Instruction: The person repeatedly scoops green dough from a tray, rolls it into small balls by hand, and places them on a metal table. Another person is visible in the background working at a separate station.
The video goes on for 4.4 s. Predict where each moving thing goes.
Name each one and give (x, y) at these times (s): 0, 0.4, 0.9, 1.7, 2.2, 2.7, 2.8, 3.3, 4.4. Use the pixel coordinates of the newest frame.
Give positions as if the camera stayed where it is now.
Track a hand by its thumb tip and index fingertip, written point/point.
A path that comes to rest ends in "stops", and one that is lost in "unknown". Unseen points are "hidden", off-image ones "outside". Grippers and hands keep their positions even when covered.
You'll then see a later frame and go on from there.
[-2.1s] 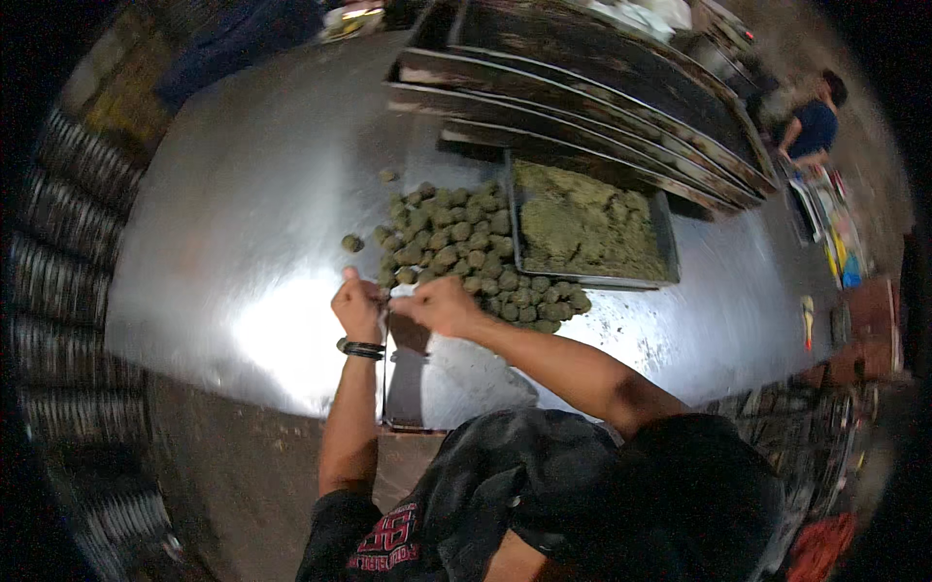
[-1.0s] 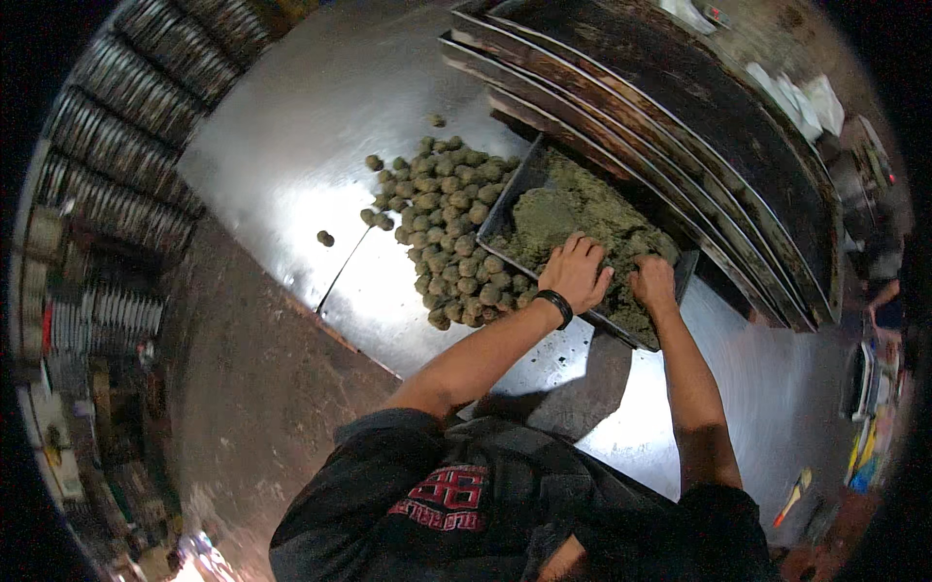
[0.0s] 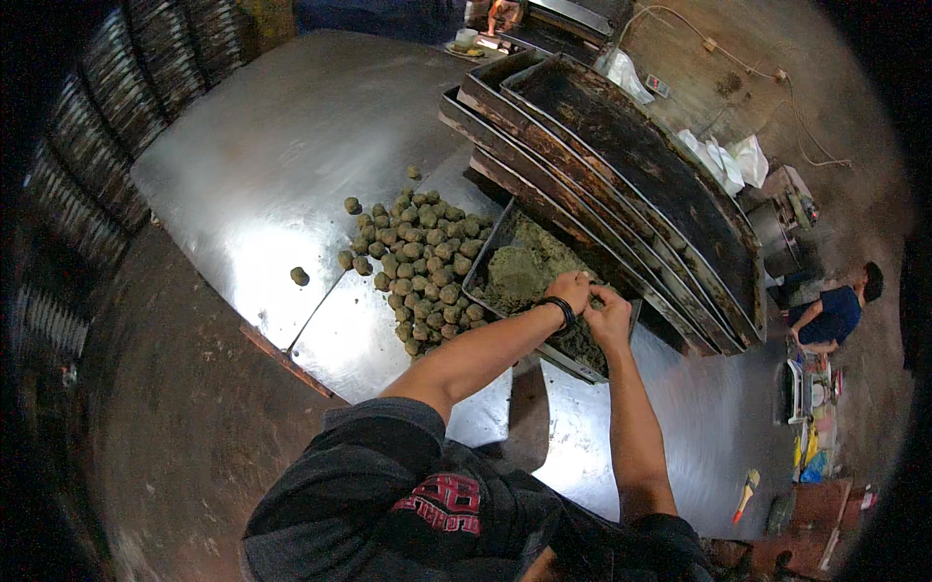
green dough ball: (582, 292) (583, 302) (581, 297) (575, 297) (540, 298) (554, 294) (550, 294) (556, 304) (566, 293)
green dough ball: (599, 306) (602, 327) (608, 323) (606, 327) (582, 330) (603, 309) (604, 315) (597, 324) (602, 318)
left hand: (588, 274)/(578, 285) (591, 284)/(584, 295) (586, 275)/(579, 303) (573, 262)/(576, 296) (558, 262)/(553, 289) (579, 268)/(575, 285) (573, 267)/(569, 287) (570, 272)/(569, 294) (579, 264)/(577, 282)
right hand: (587, 303)/(591, 291) (607, 312)/(608, 304) (609, 297)/(606, 312) (627, 289)/(609, 303) (605, 300)/(590, 318) (617, 295)/(600, 309) (612, 294)/(598, 311) (614, 302)/(600, 314) (621, 297)/(606, 304)

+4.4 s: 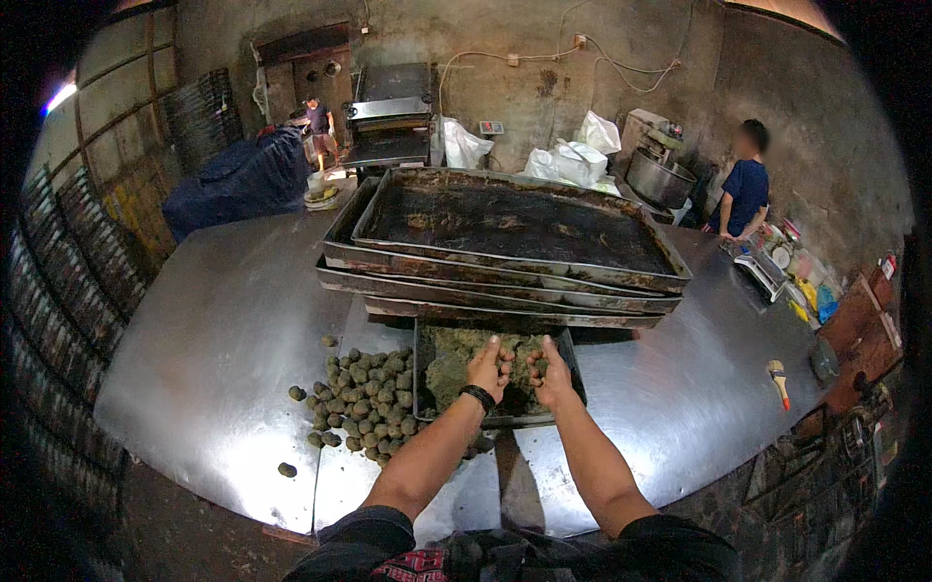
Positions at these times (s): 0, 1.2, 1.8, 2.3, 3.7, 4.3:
green dough ball: (287, 470) (287, 470) (287, 470) (282, 468) (324, 454) (324, 454)
green dough ball: (499, 367) (483, 389) (332, 464) (322, 457) hidden hidden
green dough ball: (540, 367) (528, 385) (370, 433) hidden hidden hidden
green dough ball: hidden hidden hidden hidden (515, 374) (491, 383)
green dough ball: hidden hidden hidden hidden (533, 364) (508, 382)
left hand: (494, 340)/(501, 355) (464, 361)/(480, 384) (309, 436)/(327, 454) (292, 455)/(275, 451) (507, 353)/(518, 364) (493, 357)/(490, 370)
right hand: (544, 341)/(537, 354) (524, 346)/(527, 369) (352, 421)/(370, 434) (403, 404)/(403, 401) (527, 380)/(526, 354) (503, 385)/(500, 370)

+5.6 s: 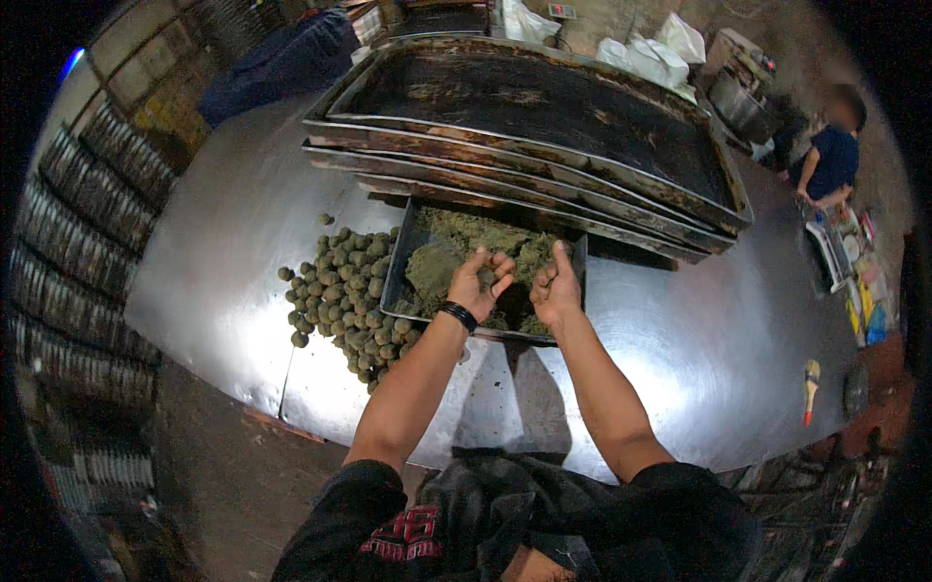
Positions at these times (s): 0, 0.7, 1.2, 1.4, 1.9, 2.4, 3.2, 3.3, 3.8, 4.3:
green dough ball: (488, 275) (464, 283) (463, 268) (459, 279) (456, 276) (444, 265) (466, 273) (464, 282) (470, 292) (435, 312)
green dough ball: (546, 279) (528, 294) (569, 278) (559, 270) (557, 266) (562, 262) (548, 281) (532, 287) (537, 290) (508, 294)
left hand: (481, 245)/(490, 256) (455, 241)/(464, 269) (450, 237)/(461, 253) (452, 242)/(460, 267) (462, 264)/(459, 272) (441, 241)/(451, 266) (461, 240)/(470, 271) (459, 244)/(469, 275) (458, 255)/(470, 279) (410, 276)/(427, 299)
right hand: (558, 245)/(551, 268) (541, 249)/(535, 276) (571, 240)/(564, 266) (545, 261)/(553, 271) (543, 268)/(548, 268) (548, 259)/(552, 257) (538, 255)/(542, 275) (534, 259)/(529, 275) (542, 256)/(532, 270) (509, 257)/(506, 281)

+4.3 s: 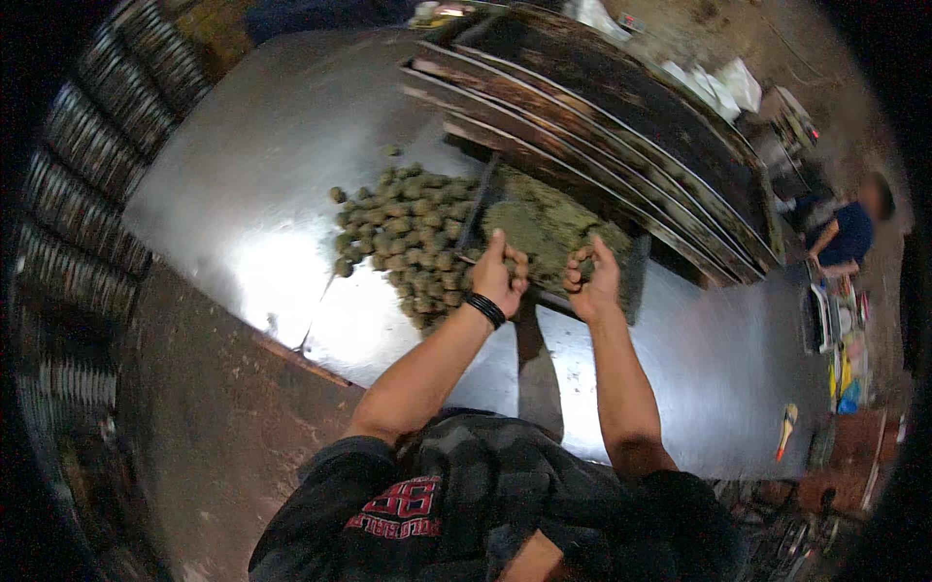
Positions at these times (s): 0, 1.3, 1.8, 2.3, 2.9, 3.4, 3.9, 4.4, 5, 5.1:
green dough ball: (510, 269) hidden (349, 296) stops
green dough ball: hidden hidden hidden (587, 254) (573, 260) (580, 259) (548, 251) (537, 255) (519, 246) (517, 246)
green dough ball: hidden hidden hidden (613, 249) (602, 264) (611, 274) (608, 273) (599, 280) (607, 271) (601, 272)
left hand: (497, 227)/(508, 254) (406, 296)/(387, 266) (569, 297)/(565, 261) (586, 244)/(580, 246) (581, 236)/(572, 244) (587, 231)/(583, 237) (557, 215)/(560, 239) (549, 247)/(541, 244) (533, 240)/(519, 240) (531, 243)/(516, 243)
right hand: (597, 235)/(588, 257) (604, 275)/(610, 254) (580, 266)/(576, 252) (611, 255)/(612, 235) (597, 269)/(594, 246) (612, 256)/(610, 250) (618, 245)/(607, 266) (595, 274)/(598, 267) stops

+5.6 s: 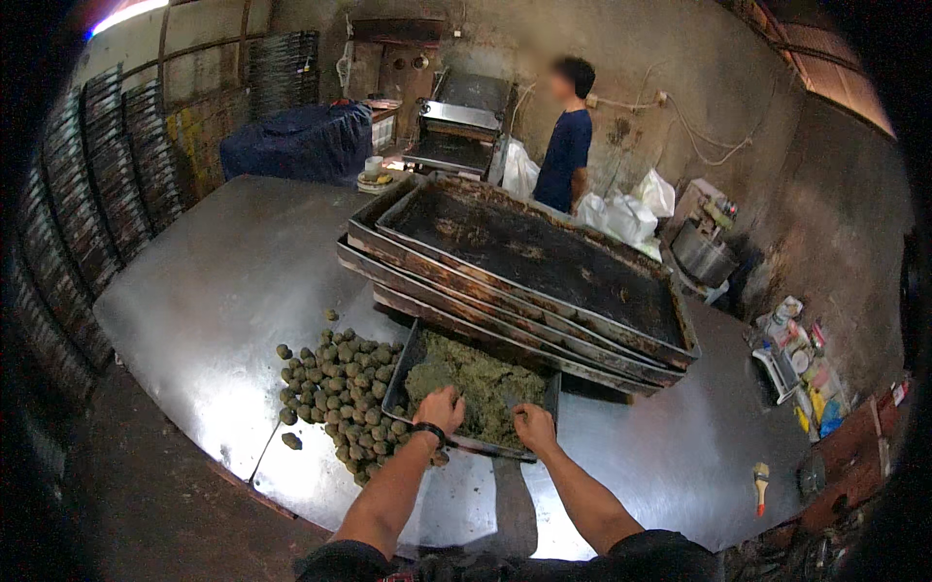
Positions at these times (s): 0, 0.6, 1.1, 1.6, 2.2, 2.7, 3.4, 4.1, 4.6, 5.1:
green dough ball: (450, 403) (471, 416) (474, 421) (449, 402) (438, 401) (440, 402) (462, 414) (432, 391) (330, 448) (302, 441)
green dough ball: (521, 420) (530, 420) (531, 427) (524, 417) (514, 421) (524, 419) (523, 413) (529, 422) (491, 405) (309, 410)
left hand: (460, 399)/(452, 393) (481, 417)/(476, 415) (481, 417)/(476, 419) (455, 400)/(446, 393) (444, 399)/(433, 396) (452, 401)/(441, 398) (472, 411)/(467, 408) (440, 385)/(437, 392) (314, 430)/(322, 432) (279, 429)/(282, 429)
right hand: (514, 416)/(519, 410) (526, 420)/(536, 411) (525, 421)/(533, 414) (516, 404)/(519, 408) (507, 408)/(504, 413) (526, 399)/(522, 410) (531, 392)/(525, 401) (538, 390)/(533, 409) (475, 380)/(478, 395) (316, 432)/(312, 411)

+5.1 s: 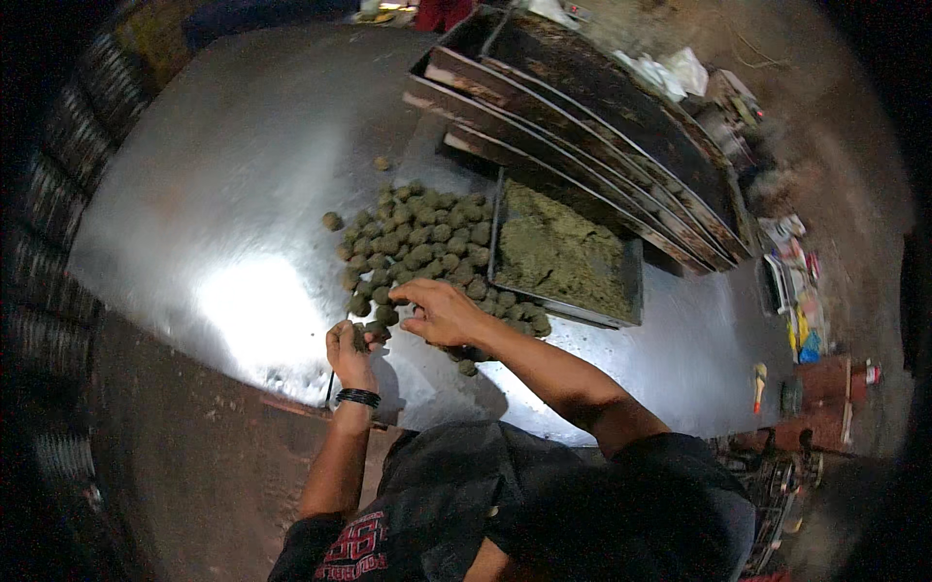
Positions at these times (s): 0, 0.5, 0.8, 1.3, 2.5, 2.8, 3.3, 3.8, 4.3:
green dough ball: hidden hidden (569, 265) (570, 263) (545, 259) (518, 260) (572, 273) (585, 268) (584, 275)
green dough ball: hidden (602, 282) (614, 273) (601, 262) (598, 279) (596, 271) (596, 274) (616, 276) (621, 278)
left hand: (344, 324)/(346, 322) (415, 295)/(413, 288) (550, 237)/(567, 252) (585, 252)/(570, 242) (557, 262)/(554, 252) (529, 259)/(521, 248) (587, 261)/(575, 258) (594, 263)/(589, 267) (594, 277)/(584, 261)
right hand: (410, 323)/(400, 295) (598, 281)/(599, 269) (607, 279)/(608, 254) (609, 260)/(599, 248) (600, 259)/(596, 261) (591, 253)/(594, 268) (589, 284)/(586, 267) (613, 265)/(610, 262) (629, 251)/(624, 266)

